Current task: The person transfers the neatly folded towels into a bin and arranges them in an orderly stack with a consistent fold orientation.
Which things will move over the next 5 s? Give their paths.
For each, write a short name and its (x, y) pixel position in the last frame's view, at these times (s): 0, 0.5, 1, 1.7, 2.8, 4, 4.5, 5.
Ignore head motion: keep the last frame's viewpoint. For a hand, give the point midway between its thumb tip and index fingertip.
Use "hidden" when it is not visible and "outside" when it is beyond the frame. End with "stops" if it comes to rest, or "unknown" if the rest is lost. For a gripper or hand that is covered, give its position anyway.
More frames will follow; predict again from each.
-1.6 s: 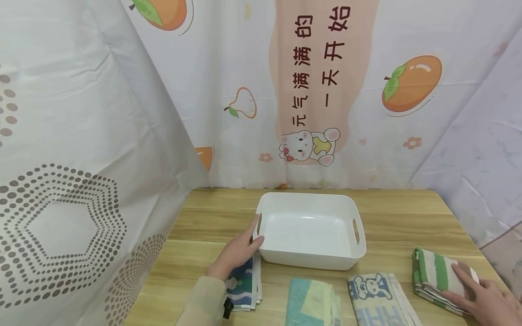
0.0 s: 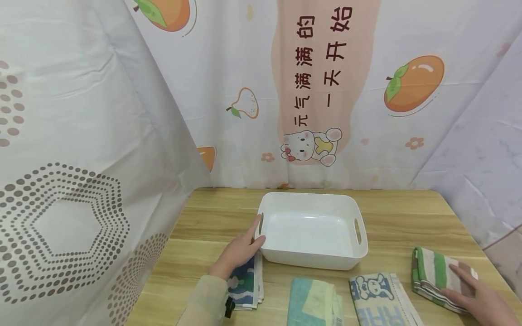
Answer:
green and brown striped towel: (442, 278) (440, 274) (438, 262) (433, 239) (390, 222) (370, 222) (360, 222) (349, 223)
left hand: (261, 227) (260, 226) (259, 226) (259, 226) (258, 222) (262, 212) (278, 213) (294, 214)
right hand: (451, 284) (453, 278) (454, 258) (448, 235) (401, 222) (379, 221) (370, 221) (358, 221)

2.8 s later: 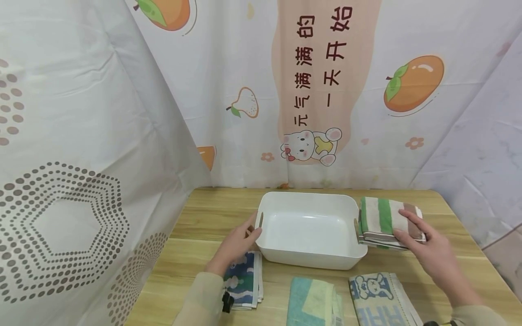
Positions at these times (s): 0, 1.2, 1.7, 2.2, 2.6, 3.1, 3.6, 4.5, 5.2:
green and brown striped towel: (390, 222) (369, 222) (360, 222) (349, 222) (339, 223) (331, 224) (327, 223) (325, 222) (322, 220)
left hand: (257, 222) (262, 211) (278, 212) (294, 213) (301, 212) (306, 209) (309, 209) (312, 215) (308, 213)
right hand: (400, 222) (378, 221) (369, 220) (358, 221) (349, 222) (339, 222) (335, 223) (333, 226) (340, 221)

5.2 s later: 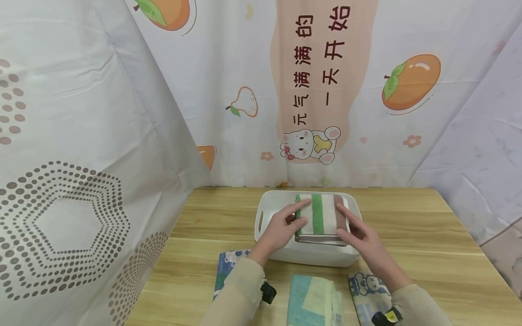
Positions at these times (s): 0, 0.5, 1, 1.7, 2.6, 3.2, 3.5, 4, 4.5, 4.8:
green and brown striped towel: (321, 217) (320, 217) (319, 217) (315, 211) (313, 203) (308, 202) (306, 204) (303, 210) (304, 216) (305, 220)
left hand: (308, 210) (307, 209) (306, 209) (302, 204) (299, 197) (297, 196) (295, 199) (293, 207) (294, 213) (295, 217)
right hand: (339, 219) (341, 215) (340, 210) (334, 207) (327, 198) (321, 196) (317, 197) (314, 203) (314, 209) (314, 214)

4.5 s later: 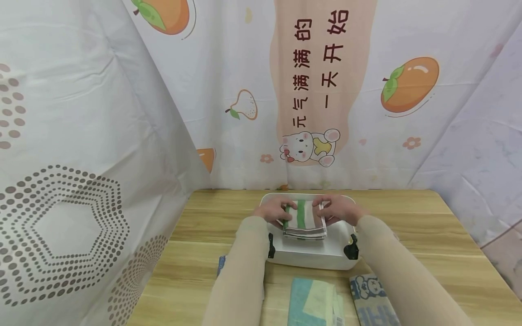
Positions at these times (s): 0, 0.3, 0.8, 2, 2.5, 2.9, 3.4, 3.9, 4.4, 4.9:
green and brown striped towel: (304, 219) (305, 223) (306, 228) (307, 234) stops
left hand: (294, 215) (295, 220) (296, 225) (294, 231) (293, 232) (293, 233) (291, 232) (290, 233) (291, 225) (284, 214)
right hand: (314, 212) (314, 217) (314, 223) (317, 231) (323, 234) (324, 235) (324, 237) (323, 236) (324, 230) (329, 222)

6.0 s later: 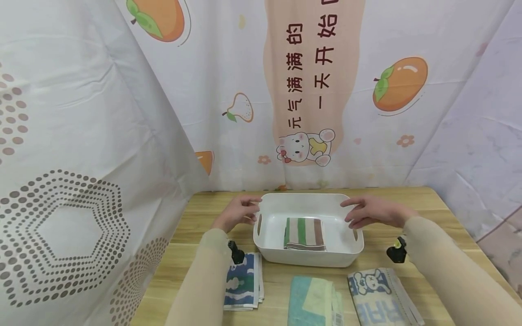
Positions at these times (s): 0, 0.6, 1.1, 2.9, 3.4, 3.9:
left hand: (258, 206) (256, 213) (257, 214) (253, 218) stops
right hand: (345, 212) (351, 213) (364, 219) (394, 273) (396, 277) unknown

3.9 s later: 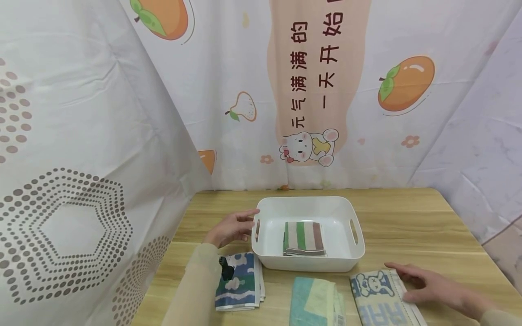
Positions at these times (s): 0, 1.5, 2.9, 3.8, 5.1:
cream and blue bear-print towel: (385, 300) (386, 302) (399, 281) (402, 240) (380, 216)
left hand: (255, 219) (255, 220) (255, 220) (255, 220) (260, 199)

